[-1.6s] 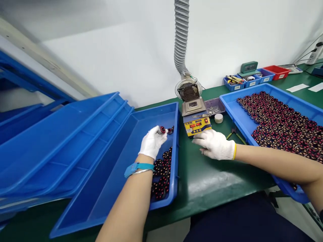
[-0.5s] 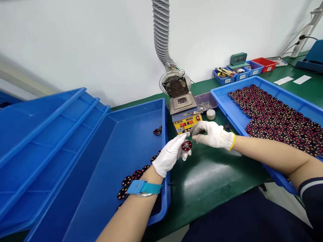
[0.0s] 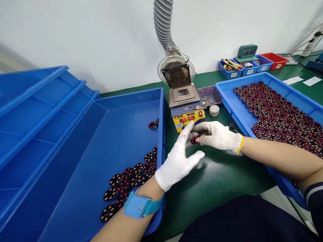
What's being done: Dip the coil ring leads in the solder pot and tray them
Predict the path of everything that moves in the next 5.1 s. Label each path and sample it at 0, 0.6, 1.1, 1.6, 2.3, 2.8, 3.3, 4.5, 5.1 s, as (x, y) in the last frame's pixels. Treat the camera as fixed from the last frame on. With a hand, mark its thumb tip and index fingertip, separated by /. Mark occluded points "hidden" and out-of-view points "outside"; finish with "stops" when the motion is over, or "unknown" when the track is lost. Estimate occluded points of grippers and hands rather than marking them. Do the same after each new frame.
black coil ring with red and copper windings: (195, 139) (197, 133) (196, 133) (194, 129) (191, 131) (193, 129) (195, 127) (180, 86) (178, 81)
left hand: (201, 147)/(194, 122) (188, 142)/(187, 147) (185, 136)/(184, 148) (175, 133)/(183, 141) (187, 137)/(185, 142) (189, 134)/(188, 138) (170, 131)/(179, 134) (210, 158)/(210, 157) (196, 138)/(194, 134)
right hand: (198, 140)/(189, 133) (197, 136)/(193, 130) (195, 133)/(194, 129) (194, 131)/(194, 125) (191, 132)/(192, 125) (193, 131)/(193, 126) (193, 129)/(194, 123) (182, 88)/(181, 84) (180, 84)/(179, 79)

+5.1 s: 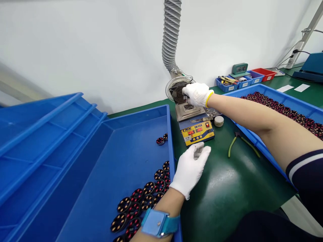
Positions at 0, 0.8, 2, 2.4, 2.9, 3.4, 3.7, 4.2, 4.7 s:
black coil ring with red and copper windings: (186, 97) (183, 119) (191, 100) (190, 99) (191, 96) (192, 96) (193, 96) (200, 99) (191, 99)
left hand: (209, 147)/(205, 144) (192, 138)/(186, 134) (198, 140)/(198, 140) (198, 140)/(198, 140) (199, 140)/(198, 141) (199, 139)/(196, 138) (160, 136)/(148, 136) (165, 148)/(156, 141) (168, 148)/(162, 140)
right hand: (188, 99)/(186, 95) (182, 119)/(182, 114) (190, 102)/(191, 98) (189, 98)/(191, 94) (189, 101)/(192, 96) (190, 100)/(192, 96) (191, 96)/(194, 98) (200, 100)/(198, 98) (192, 101)/(190, 97)

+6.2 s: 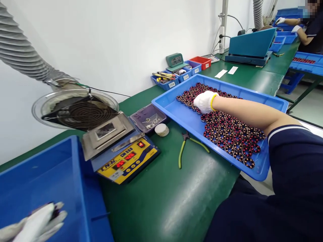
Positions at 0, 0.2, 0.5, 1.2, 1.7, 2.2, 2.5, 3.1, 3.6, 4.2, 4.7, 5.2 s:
black coil ring with red and copper windings: hidden (70, 214) (98, 209) (117, 191) (122, 193) (131, 199) (125, 193) (119, 181) (112, 191) (110, 193) (105, 191) (104, 183)
right hand: (200, 111)/(198, 108) (154, 145)/(140, 136) (116, 223)/(82, 191) (123, 195)/(107, 180) (125, 206)/(113, 185) (135, 190)/(124, 185) (135, 188)/(122, 188) (126, 181)/(124, 172) (114, 193)/(117, 183) (117, 194)/(114, 184) (114, 192)/(110, 183) (113, 186)/(113, 174)

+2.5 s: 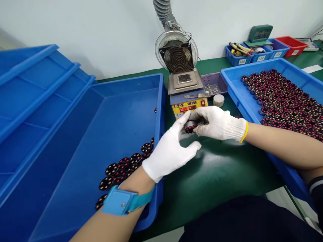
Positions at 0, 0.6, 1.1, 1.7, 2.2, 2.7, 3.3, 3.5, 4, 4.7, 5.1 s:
black coil ring with red and copper windings: (191, 128) (191, 117) (187, 120) (186, 120) (187, 117) (189, 111) (183, 63) (182, 68) (180, 69) (170, 100) (178, 112)
left hand: (199, 140)/(192, 111) (199, 144)/(189, 134) (203, 145)/(193, 136) (172, 117)/(175, 124) (184, 123)/(183, 130) (179, 123)/(181, 126) (205, 142)/(203, 143) (206, 148)/(205, 145) (205, 145)/(203, 138) (183, 118)/(179, 113) (180, 118)/(176, 114)
right hand: (196, 129)/(187, 123) (193, 120)/(192, 113) (188, 122)/(187, 117) (188, 124)/(187, 117) (190, 122)/(188, 114) (191, 117)/(192, 109) (186, 67)/(184, 62) (184, 70)/(183, 66) (182, 71)/(182, 67) (171, 101)/(170, 95) (173, 110)/(179, 114)

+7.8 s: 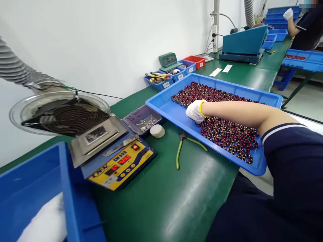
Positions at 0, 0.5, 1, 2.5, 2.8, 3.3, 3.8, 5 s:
black coil ring with red and copper windings: hidden (17, 224) (102, 207) (112, 213) (113, 206) (105, 202) (108, 192) (95, 171)
right hand: (197, 123)/(197, 121) (141, 165)/(123, 150) (119, 199)/(83, 188) (133, 200)/(118, 199) (135, 195)/(122, 191) (126, 190)/(117, 186) (121, 180)/(115, 177) (112, 161)/(99, 156)

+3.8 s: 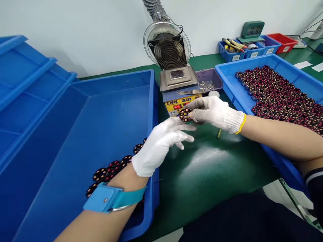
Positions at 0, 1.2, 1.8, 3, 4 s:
black coil ring with red and copper windings: (186, 115) (186, 96) (172, 61) (165, 107) (178, 66)
left hand: (187, 133)/(186, 120) (188, 127)/(188, 134) (199, 143)/(196, 146) (174, 114)/(173, 111) (183, 117)/(183, 120)
right hand: (189, 114)/(184, 109) (190, 96)/(184, 87) (179, 64)/(173, 58) (166, 107)/(160, 95) (177, 66)/(178, 62)

